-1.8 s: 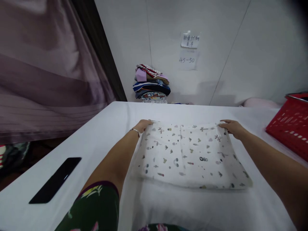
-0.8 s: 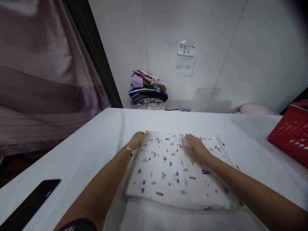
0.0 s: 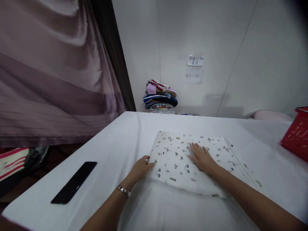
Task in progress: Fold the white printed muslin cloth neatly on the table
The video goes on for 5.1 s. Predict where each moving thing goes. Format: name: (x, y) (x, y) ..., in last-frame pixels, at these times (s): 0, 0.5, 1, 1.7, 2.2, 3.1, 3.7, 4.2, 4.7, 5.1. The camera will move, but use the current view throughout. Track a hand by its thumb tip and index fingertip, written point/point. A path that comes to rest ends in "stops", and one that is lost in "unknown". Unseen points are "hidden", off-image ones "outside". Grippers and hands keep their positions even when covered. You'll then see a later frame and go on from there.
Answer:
white printed muslin cloth: (197, 162) (190, 160) (190, 161) (199, 163) (202, 166) (199, 164) (197, 162) (216, 164) (225, 158) (225, 165)
left hand: (155, 163)/(152, 159) (151, 168)/(148, 161) (154, 166)/(148, 161) (154, 170)/(149, 162) (146, 168)/(147, 173) (149, 169)/(148, 171) (157, 156)/(155, 158) (194, 135)/(194, 136) (250, 164)/(249, 166) (208, 162)/(203, 155)
right hand: (190, 156)/(189, 147) (227, 179)/(222, 167) (267, 189)/(259, 187) (267, 193)/(266, 192) (208, 189)/(204, 172) (192, 167)/(192, 155) (188, 160)/(189, 152) (197, 151)/(193, 145) (253, 158)/(232, 162) (246, 163)/(244, 156)

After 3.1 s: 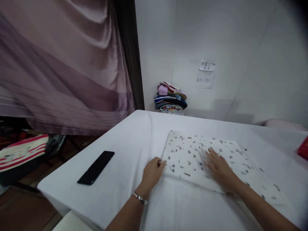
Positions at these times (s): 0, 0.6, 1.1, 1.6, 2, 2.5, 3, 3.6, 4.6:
white printed muslin cloth: (214, 162) (210, 161) (232, 163) (239, 159) (240, 165) (233, 163) (202, 157) (198, 153) (200, 152)
left hand: (165, 161)/(162, 164) (171, 151)/(168, 153) (212, 132)/(211, 133) (268, 165)/(265, 168) (223, 161)/(217, 154) (224, 165)/(209, 153) (185, 141)/(185, 135) (236, 160)/(232, 160) (235, 158)/(233, 158)
right hand: (206, 164)/(204, 154) (201, 158)/(201, 151) (211, 150)/(206, 144) (270, 160)/(247, 163) (262, 164)/(259, 160) (263, 171)/(266, 161) (242, 187)/(236, 170) (242, 159)/(239, 160) (242, 159)/(241, 160)

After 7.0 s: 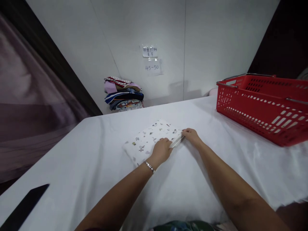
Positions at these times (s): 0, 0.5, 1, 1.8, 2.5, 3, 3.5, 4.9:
white printed muslin cloth: (152, 141) (153, 141) (154, 142) (152, 145) (152, 148) (152, 146) stops
left hand: (172, 148)/(173, 147) (163, 154)/(165, 152) (161, 158)/(166, 156) (155, 171)/(159, 167) (140, 179)/(140, 176) (146, 168)/(147, 171) (146, 169)/(148, 168) (148, 167)/(148, 170)
right hand: (182, 133)/(183, 135) (183, 133)/(184, 134) (184, 134)/(185, 136) (176, 137)/(174, 130) (163, 157)/(158, 151) (176, 146)/(169, 139) (180, 130)/(183, 133) (178, 134)/(184, 135)

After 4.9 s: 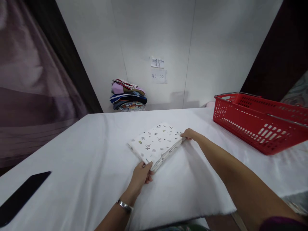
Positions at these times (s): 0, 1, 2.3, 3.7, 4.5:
white printed muslin cloth: (157, 144) (149, 152) (149, 152) (138, 144) (138, 142)
left hand: (153, 162)/(151, 165) (123, 161)/(120, 166) (130, 144)/(122, 142) (164, 136)/(161, 135) (163, 134)/(163, 135)
right hand: (179, 136)/(184, 138) (172, 159)/(173, 148) (165, 135)/(165, 131) (165, 136)/(161, 136) (167, 135)/(164, 136)

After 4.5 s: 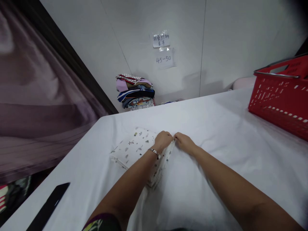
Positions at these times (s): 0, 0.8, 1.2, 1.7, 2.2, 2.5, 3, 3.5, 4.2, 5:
white printed muslin cloth: (142, 151) (143, 153) (143, 152) (143, 152) (143, 153) (143, 153) (143, 152) (143, 152) (144, 152) (148, 158)
left hand: (171, 139)/(172, 139) (171, 138)/(171, 140) (169, 141)/(172, 142) (170, 144)/(172, 143) (171, 142)/(175, 141) (173, 142)/(175, 140) (171, 141)/(172, 137) (165, 152)/(168, 144) (155, 174)/(160, 164) (133, 180)/(136, 177)
right hand: (177, 139)/(174, 140) (176, 139)/(173, 141) (176, 139)/(174, 141) (176, 139)/(174, 141) (176, 140)/(174, 141) (177, 140)/(175, 142) (175, 144)/(173, 142) (176, 144)/(173, 142) stops

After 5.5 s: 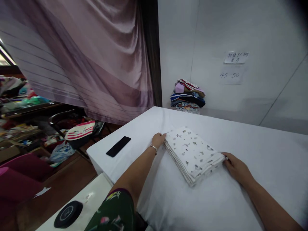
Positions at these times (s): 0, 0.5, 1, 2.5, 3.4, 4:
left hand: (165, 134)/(163, 137) (164, 139)/(164, 139) (164, 147)/(163, 147) (182, 154)/(180, 144) unknown
right hand: (224, 160)/(220, 155) (231, 158)/(226, 151) (209, 186)/(201, 181) (195, 163)/(199, 157) (224, 158)/(222, 162) (205, 153)/(213, 147)

